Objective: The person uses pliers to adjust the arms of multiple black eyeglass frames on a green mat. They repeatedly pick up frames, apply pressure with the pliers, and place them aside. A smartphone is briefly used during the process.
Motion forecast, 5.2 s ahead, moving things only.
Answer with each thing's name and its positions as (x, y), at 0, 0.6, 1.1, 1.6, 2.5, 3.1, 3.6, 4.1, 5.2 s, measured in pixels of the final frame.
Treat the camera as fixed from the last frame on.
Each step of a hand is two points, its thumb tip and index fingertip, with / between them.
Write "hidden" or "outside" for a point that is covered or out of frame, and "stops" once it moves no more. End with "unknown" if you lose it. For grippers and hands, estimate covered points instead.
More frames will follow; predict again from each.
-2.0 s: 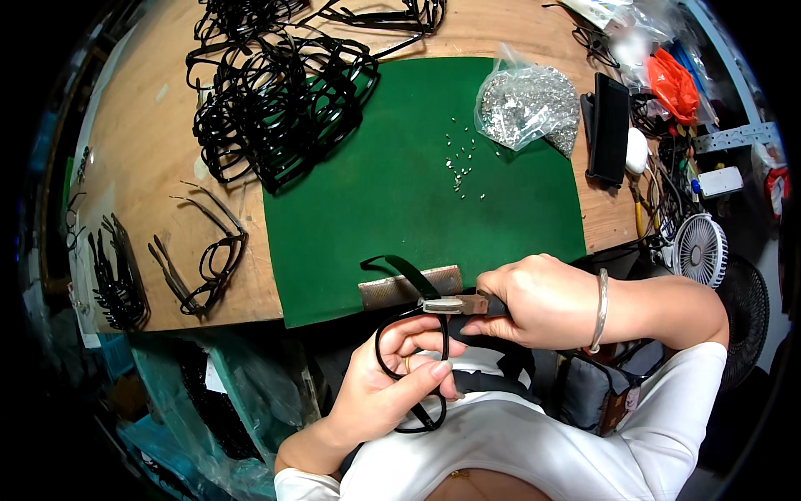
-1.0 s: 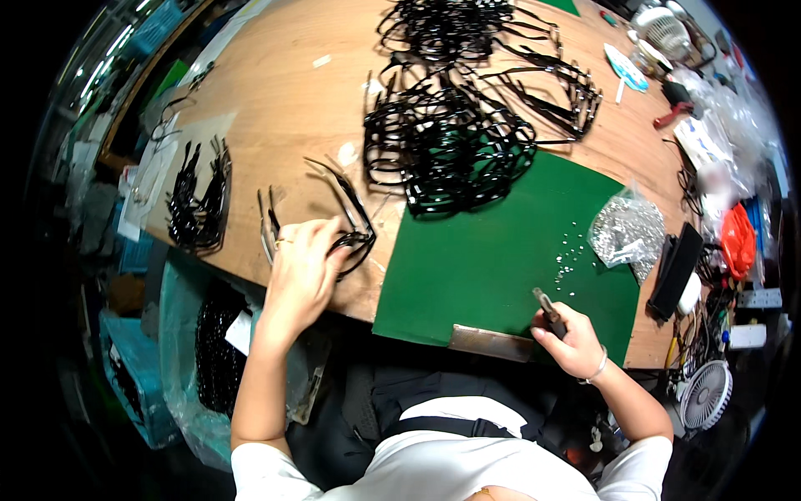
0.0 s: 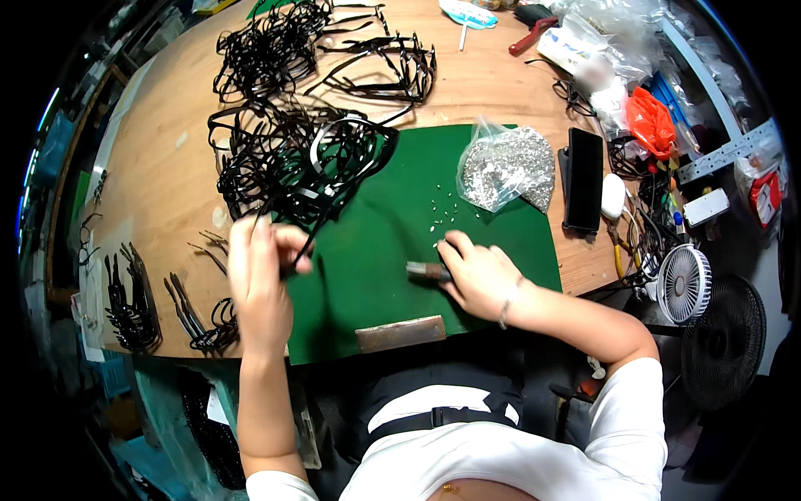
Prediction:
pliers with dark handles: (437, 272) (442, 239) (441, 240) (458, 291) (459, 359) (460, 327) (457, 273) (456, 264) (458, 284)
black eyeglass frame: (320, 219) (328, 288) (343, 280) (358, 284) (361, 287) (365, 287) (351, 315) (385, 350) (404, 367)
left hand: (260, 226)/(276, 232) (391, 366)/(305, 297) (413, 348)/(334, 282) (431, 340)/(354, 289) (423, 372)/(349, 284) (415, 360)/(354, 281) (397, 370)/(347, 318) (404, 361)/(401, 349) (428, 387)/(420, 334)
right hand: (453, 282)/(450, 248) (452, 254)/(455, 245) (451, 258)/(456, 248) (429, 328)/(435, 321) (453, 383)/(457, 371) (461, 359)/(459, 332) (467, 289)/(463, 268) (462, 283)/(463, 271) (439, 329)/(440, 326)

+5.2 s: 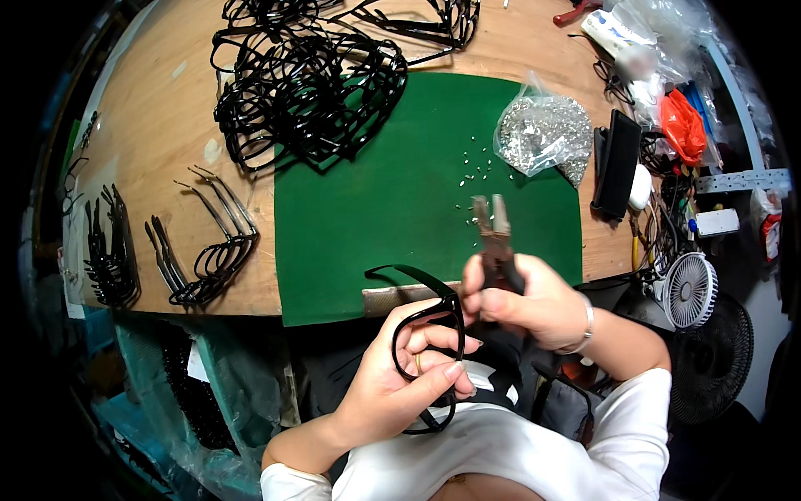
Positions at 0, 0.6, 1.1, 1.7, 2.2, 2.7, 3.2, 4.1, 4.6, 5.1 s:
pliers with dark handles: (497, 250) (479, 329) (496, 279) (482, 255) (476, 259) (499, 239) (482, 209) (472, 276) (494, 340) (473, 340)
black eyeglass frame: (428, 344) (414, 366) (417, 357) (211, 265) (214, 298) stops
black eyeglass frame: hidden hidden hidden hidden hidden (429, 109) (357, 246) (403, 239) (389, 246) (397, 248)
left hand: (451, 368)/(444, 304) (438, 384)/(445, 336) (443, 374)/(448, 320) (252, 257)/(230, 227) (342, 163)/(325, 137) (349, 121)/(365, 150) (422, 339)/(327, 250) (459, 341)/(384, 241) (446, 356)/(365, 245) (446, 350)/(378, 243)
right hand: (473, 302)/(468, 296) (476, 354)/(485, 330) (489, 311)/(488, 287) (470, 281)/(476, 265) (470, 284)/(475, 269) (504, 258)/(506, 244) (483, 231)/(491, 224) (450, 327)/(452, 322) (492, 366)/(485, 354) (474, 374)/(484, 358)

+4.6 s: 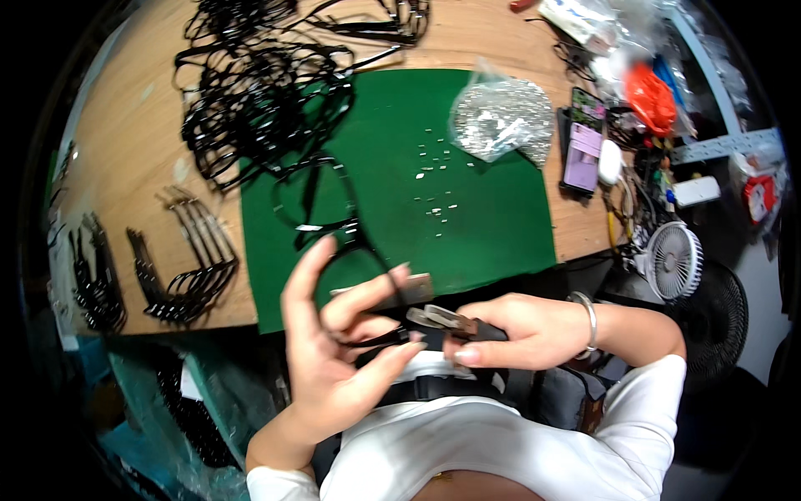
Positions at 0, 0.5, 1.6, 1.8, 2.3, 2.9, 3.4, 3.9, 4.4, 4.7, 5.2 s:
pliers with dark handles: (463, 327) (442, 329) (444, 269) (435, 271) (418, 280) (406, 273) (410, 266) (463, 331) (449, 325) (466, 293) (589, 203)
black eyeglass frame: (344, 240) (352, 242) (354, 237) (353, 237) (369, 227) (356, 223) (351, 222) (366, 235) (374, 237) (387, 227) (344, 260)
left hand: (411, 345)/(322, 242) (411, 339)/(334, 239) (429, 334)/(335, 234) (424, 336)/(331, 238) (435, 326)/(336, 231) (432, 320)/(326, 230) (428, 329)/(320, 233) (432, 344)/(344, 237) (431, 336)/(356, 237) (436, 322)/(367, 230) (375, 299)/(337, 258)
right hand: (461, 353)/(457, 342) (444, 362)/(457, 346) (432, 310)/(424, 316) (419, 314)/(402, 314) (421, 316)/(426, 302) (411, 309)/(413, 302) (410, 315)/(399, 310) (464, 358)/(448, 337) (451, 356)/(468, 336) (469, 323)/(456, 306) (581, 210)/(590, 194)

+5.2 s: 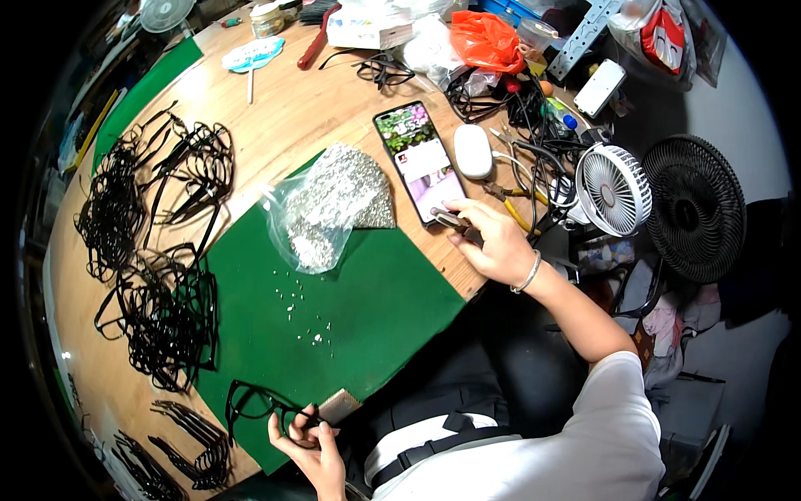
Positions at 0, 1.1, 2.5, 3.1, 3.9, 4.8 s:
pliers with dark handles: (459, 225) (460, 192) (430, 203) (441, 227) (420, 197) (420, 231)
left hand: (320, 423)/(276, 409) (321, 431)/(282, 419) stops
right hand: (454, 239)/(454, 216) (460, 203)/(463, 178) (449, 212)/(446, 194) (454, 230)/(451, 212) (435, 202)/(428, 178) (430, 238)/(431, 212)

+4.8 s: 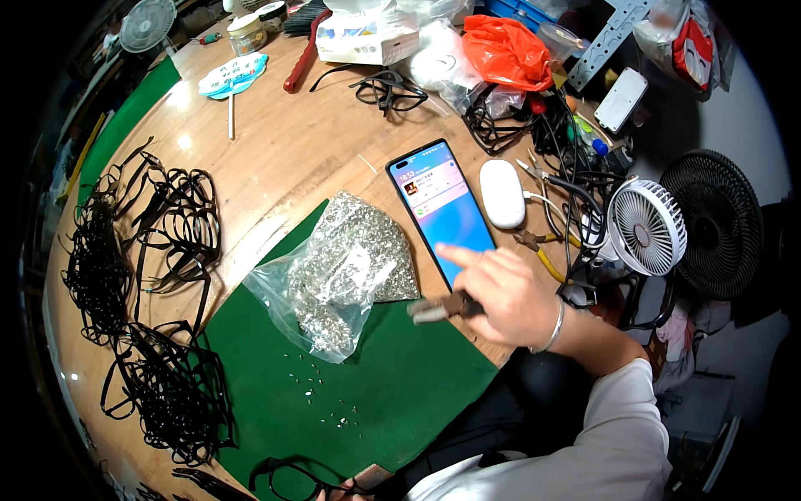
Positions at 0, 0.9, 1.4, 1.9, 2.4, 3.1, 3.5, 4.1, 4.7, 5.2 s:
pliers with dark handles: (453, 306) (383, 444) (382, 457) (378, 450) (482, 322) (428, 442) (367, 447) (344, 401) (353, 476) (337, 499)
black eyeglass frame: (315, 483) outside outside outside (333, 486) outside outside outside (363, 498) outside
left hand: (358, 491)/(316, 486) outside outside outside/(337, 493) (350, 485)/(325, 471) outside/(324, 487) outside outside/(340, 500) outside/(352, 493) outside
right hand: (464, 311)/(467, 286) (405, 435)/(373, 422) (406, 447)/(371, 435) (402, 443)/(377, 429) (497, 336)/(494, 315) (454, 441)/(436, 429) (397, 441)/(361, 427) (367, 408)/(357, 398) outside/(356, 492) outside

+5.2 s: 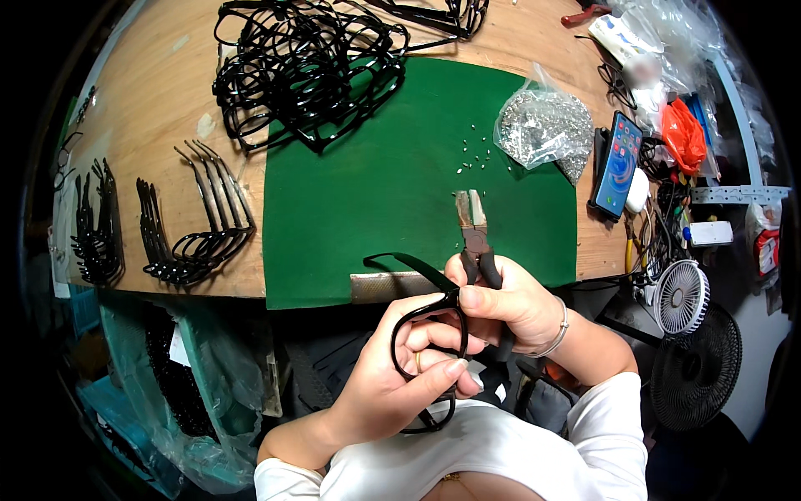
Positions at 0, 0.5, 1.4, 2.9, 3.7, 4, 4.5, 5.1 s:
pliers with dark handles: (477, 244) (478, 253) (474, 331) (486, 236) (491, 217) (511, 260) (470, 209) (508, 235)
black eyeglass frame: (429, 341) (423, 351) (413, 366) (136, 238) hidden hidden hidden hidden
black eyeglass frame: hidden hidden hidden hidden (331, 117) (370, 56) (330, 192) (371, 220)
nested stack of black eyeglass frames: (195, 235) (195, 235) (195, 235) (118, 200) (98, 222) stops
left hand: (454, 366)/(445, 294) (449, 375)/(440, 309) (434, 389)/(444, 337) (126, 245)/(125, 217) (307, 166)/(312, 140) (358, 96)/(351, 98) (380, 309)/(297, 227) (431, 312)/(356, 227)
right hand: (460, 285)/(456, 294) (448, 304)/(452, 303) (469, 357)/(494, 337) (479, 255)/(485, 242) (476, 238)/(482, 231) (500, 281)/(500, 266) (483, 229)/(485, 213) (481, 261)/(488, 257)

